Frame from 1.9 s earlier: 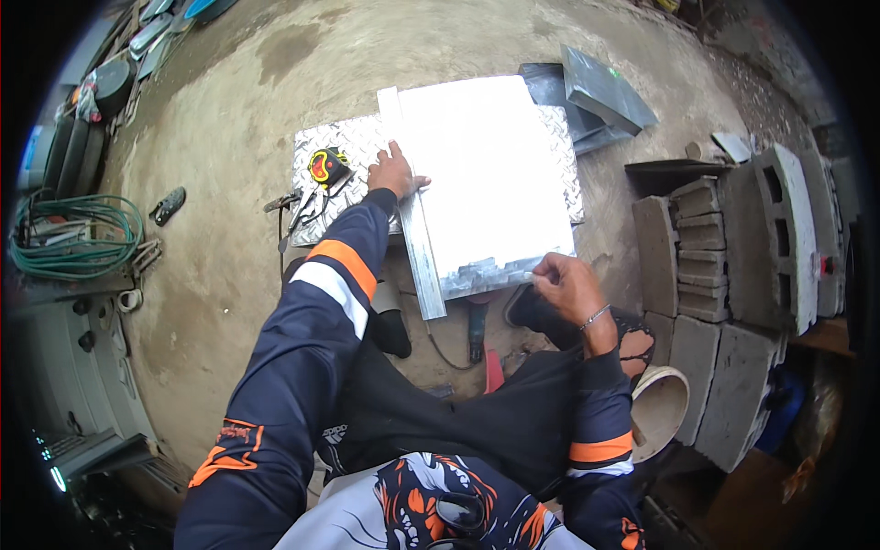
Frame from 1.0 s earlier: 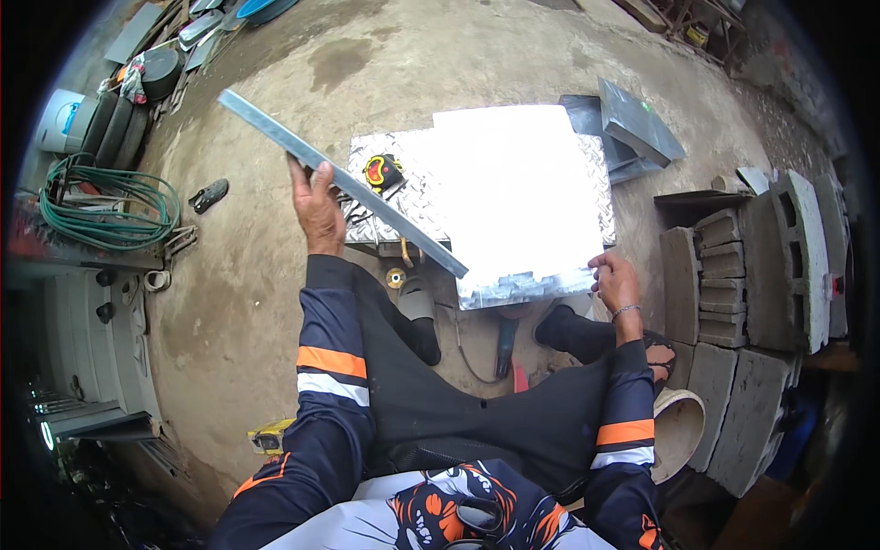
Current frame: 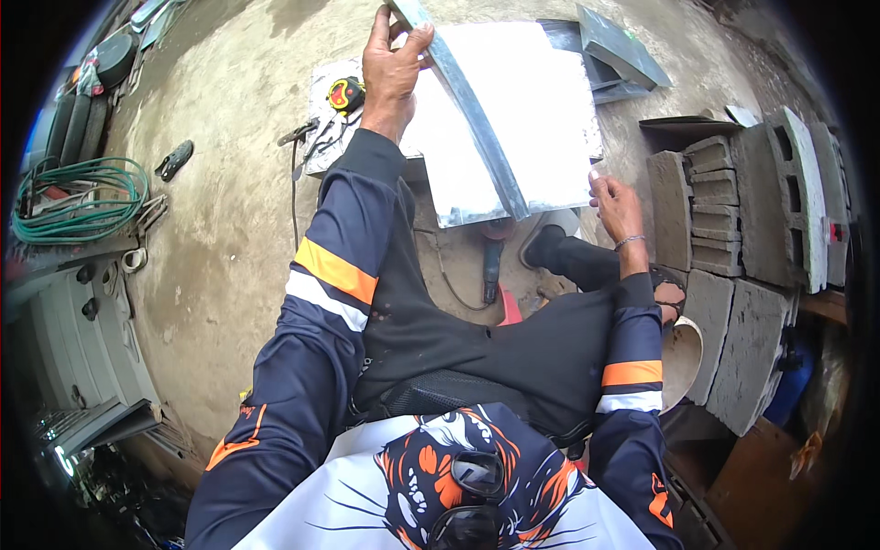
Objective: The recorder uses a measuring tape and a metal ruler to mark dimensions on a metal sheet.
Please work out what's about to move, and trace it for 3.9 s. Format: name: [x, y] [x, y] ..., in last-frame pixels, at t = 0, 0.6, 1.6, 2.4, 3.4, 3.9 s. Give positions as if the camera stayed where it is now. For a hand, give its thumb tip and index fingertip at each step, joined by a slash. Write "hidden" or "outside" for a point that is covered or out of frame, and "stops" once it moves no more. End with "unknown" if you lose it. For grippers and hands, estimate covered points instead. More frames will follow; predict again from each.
long metal straightedge bar: [461, 94] [448, 66] [558, 109] [557, 101] [545, 140] [555, 126]
flat shiny metal sheet: [505, 121] [505, 121] [505, 121] [505, 121] [474, 119] [480, 107]
left hand: [431, 30]/[401, 4] [454, 44]/[411, 18] [562, 105]/[535, 77] [539, 241]/[529, 249] [436, 195]/[440, 200] [455, 187]/[459, 188]
right hand: [595, 176]/[594, 187] [578, 184]/[581, 199] [559, 207]/[594, 178] [559, 194]/[597, 164] [511, 207]/[522, 209] [549, 184]/[588, 180]

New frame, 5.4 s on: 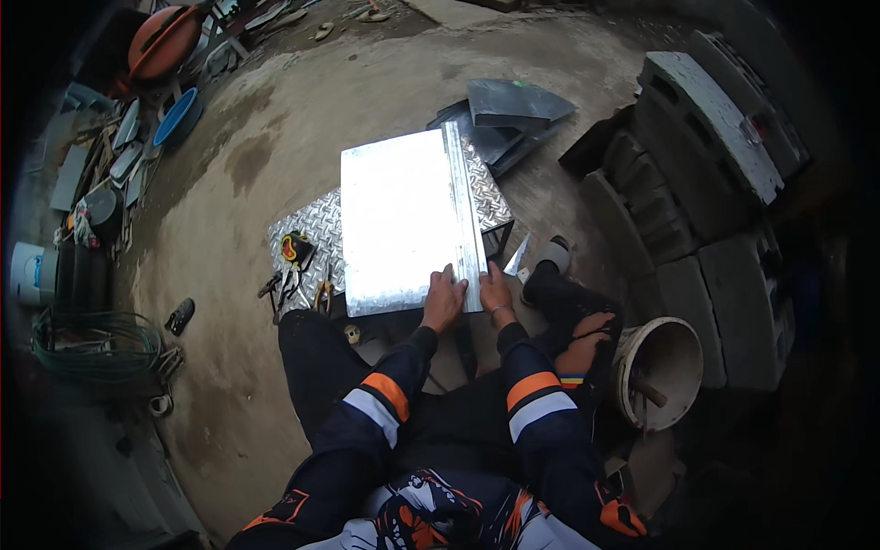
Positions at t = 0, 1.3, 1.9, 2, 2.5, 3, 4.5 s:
left hand: [467, 283]/[458, 267] [480, 265]/[459, 243] [479, 258]/[457, 237] [480, 257]/[458, 235] [481, 257]/[459, 234] [480, 257]/[458, 235] [480, 248]/[455, 225]
right hand: [487, 271]/[496, 264] [483, 276]/[489, 265] [484, 280]/[492, 270] [484, 280]/[491, 269] [482, 278]/[489, 268] [481, 298]/[497, 290] [483, 302]/[491, 289]

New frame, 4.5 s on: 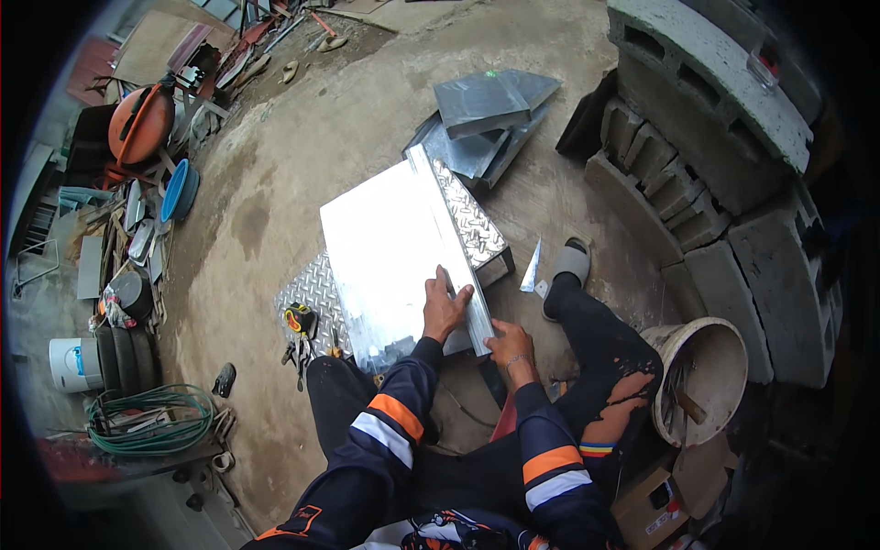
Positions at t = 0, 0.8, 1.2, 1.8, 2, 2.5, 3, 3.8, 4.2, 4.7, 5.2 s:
left hand: [466, 286]/[435, 267] [445, 244]/[424, 227] [445, 245]/[424, 230] [446, 245]/[423, 228] [465, 243]/[425, 231] [463, 245]/[433, 239] stops
right hand: [483, 340]/[490, 322] [483, 341]/[490, 324] [483, 342]/[490, 324] [482, 342]/[490, 324] [483, 342]/[491, 324] [484, 342]/[490, 322] [481, 342]/[489, 324] [485, 342]/[491, 322] [484, 341]/[490, 325] [483, 340]/[494, 324] [467, 294]/[476, 297]

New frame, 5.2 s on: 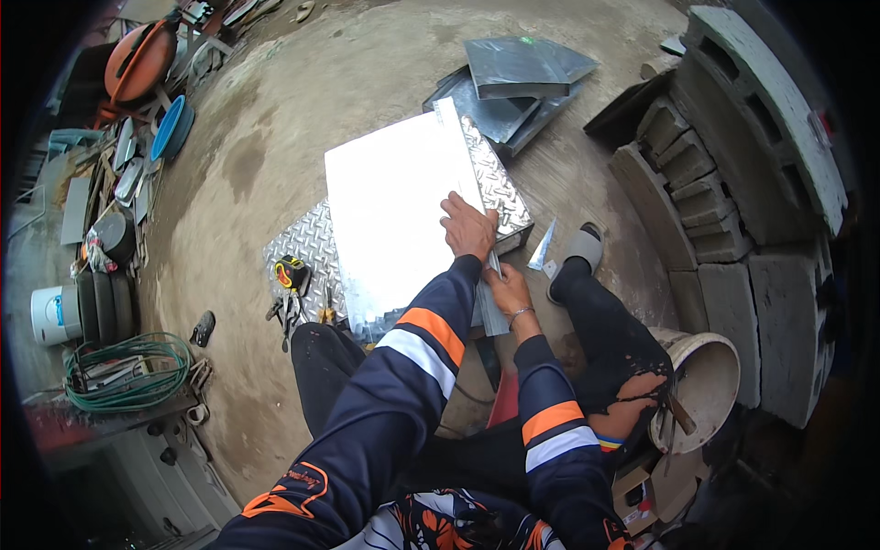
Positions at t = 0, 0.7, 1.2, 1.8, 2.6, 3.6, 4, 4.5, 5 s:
small pale marking tool: hidden hidden [432, 156] [430, 116] [430, 115] [466, 245] [449, 222] [428, 193] [408, 166]
left hand: [491, 212]/[456, 201] [455, 221]/[442, 201] [430, 157]/[432, 157] [429, 117]/[427, 117] [431, 114]/[429, 114] [464, 247]/[461, 247] [489, 334]/[486, 333] [468, 370]/[465, 377] [419, 166]/[419, 163]
right hand: [481, 266]/[487, 269] [482, 264]/[482, 274] [498, 269]/[497, 278] [493, 277]/[494, 285] [489, 274]/[490, 285] [486, 260]/[487, 270] [492, 254]/[494, 266] [496, 254]/[499, 261] [489, 265]/[488, 273]

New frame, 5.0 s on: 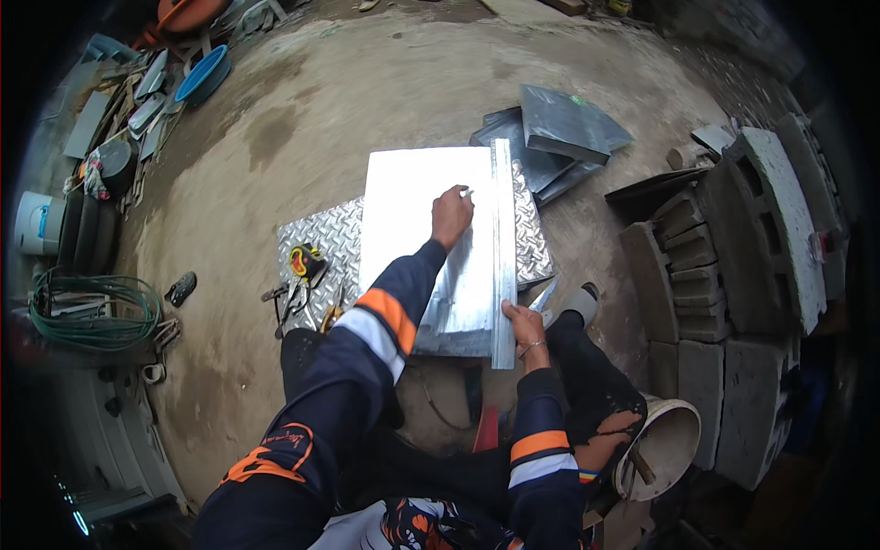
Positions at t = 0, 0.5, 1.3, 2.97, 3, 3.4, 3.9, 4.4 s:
long metal straightedge bar: [505, 252] [508, 255] [511, 257] [538, 241] [536, 242] [439, 288] [410, 358] [424, 353]
small pale marking tool: [466, 194] [492, 147] [498, 171] [410, 369] [409, 368] [408, 357] [392, 365] [405, 365]
left hand: [478, 198]/[476, 194] [494, 148]/[493, 147] [497, 171]/[496, 172] [411, 374]/[412, 366] [409, 371]/[410, 364] [413, 357]/[417, 353] [389, 372]/[391, 367] [404, 368]/[407, 364]
right hand: [512, 305]/[507, 312] [508, 315]/[504, 323] [507, 314]/[503, 320] [541, 304]/[560, 301] [541, 308]/[560, 303] [496, 365]/[519, 337] [480, 391]/[488, 359] [497, 374]/[495, 343]

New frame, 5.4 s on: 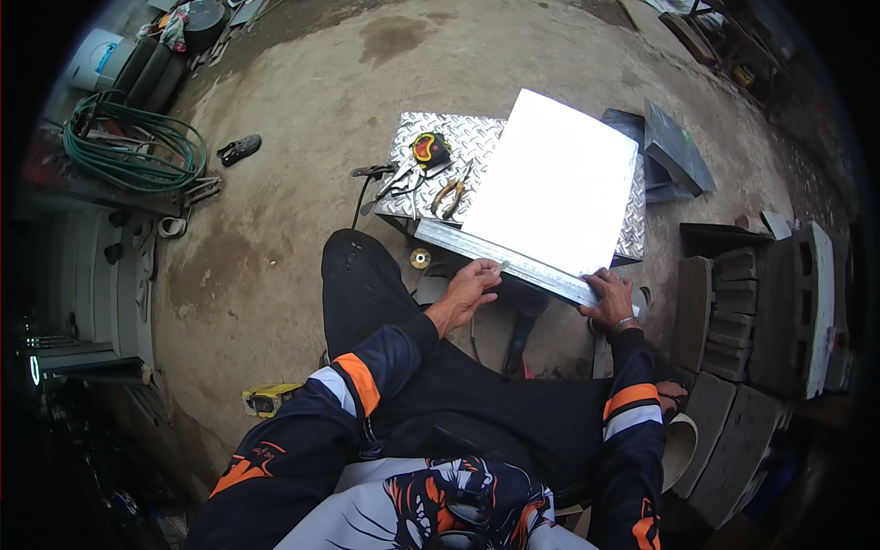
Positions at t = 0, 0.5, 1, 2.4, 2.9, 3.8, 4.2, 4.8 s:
long metal straightedge bar: [523, 268] [523, 258] [524, 265] [518, 263] [521, 268] [522, 263] [523, 261] [538, 257]
small pale marking tool: [502, 267] [494, 276] [522, 266] hidden hidden hidden hidden hidden
left hand: [497, 271]/[497, 270] [489, 280]/[489, 278] [520, 275]/[520, 274] [509, 262]/[512, 269] [509, 265]/[513, 272] [499, 259]/[501, 265] [500, 259]/[499, 264] [516, 257]/[515, 260]
right hand: [583, 311]/[585, 280] [584, 301]/[586, 273] [568, 282]/[570, 273] [541, 290]/[543, 258] [541, 292]/[544, 262] [599, 298]/[583, 313] [596, 295]/[583, 309] [611, 285]/[604, 293]

